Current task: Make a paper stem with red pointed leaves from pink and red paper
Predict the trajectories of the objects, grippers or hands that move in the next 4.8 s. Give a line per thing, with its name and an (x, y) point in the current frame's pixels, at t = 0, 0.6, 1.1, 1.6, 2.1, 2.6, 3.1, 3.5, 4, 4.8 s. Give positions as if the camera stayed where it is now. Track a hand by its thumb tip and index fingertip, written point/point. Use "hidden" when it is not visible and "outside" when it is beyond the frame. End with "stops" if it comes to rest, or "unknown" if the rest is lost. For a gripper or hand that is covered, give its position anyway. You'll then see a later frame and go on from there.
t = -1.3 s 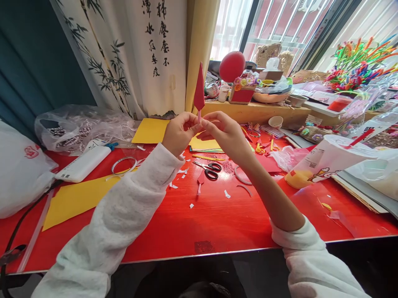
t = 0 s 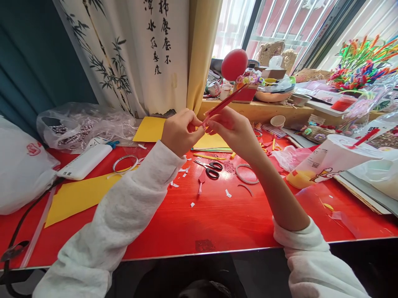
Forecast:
red pointed paper leaf with pink stem: (222, 104) (217, 100) (194, 117) (215, 108) (223, 118) (209, 110) (207, 110) (198, 111) (200, 111) (202, 113)
red pointed paper leaf with pink stem: (202, 178) (202, 178) (202, 178) (200, 137) (198, 97) (205, 108) (204, 108) (195, 110) (193, 109) (186, 127)
left hand: (202, 126)/(197, 130) (208, 128)/(208, 128) (204, 132)/(197, 137) (207, 190)/(199, 183) (190, 119)/(195, 122) (202, 129)/(203, 136) (203, 132)/(204, 136) (202, 131)/(201, 136) (201, 132)/(197, 136) (198, 135)/(197, 136)
right hand: (210, 124)/(204, 118) (210, 125)/(207, 125) (206, 126)/(204, 129) (221, 119)/(219, 121) (214, 125)/(213, 130) (201, 130)/(198, 131) (202, 127)/(203, 130) (202, 129)/(203, 131) (206, 128)/(206, 126) (205, 129)/(203, 129)

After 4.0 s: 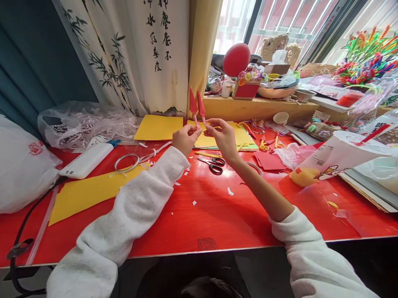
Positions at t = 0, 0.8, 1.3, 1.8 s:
red pointed paper leaf with pink stem: (201, 108) (203, 110) (201, 109) (212, 121)
red pointed paper leaf with pink stem: (193, 106) (186, 124) (188, 119) (193, 117)
right hand: (207, 125)/(207, 123) (206, 127)/(205, 127) (208, 125)/(206, 125) (199, 134)/(199, 133)

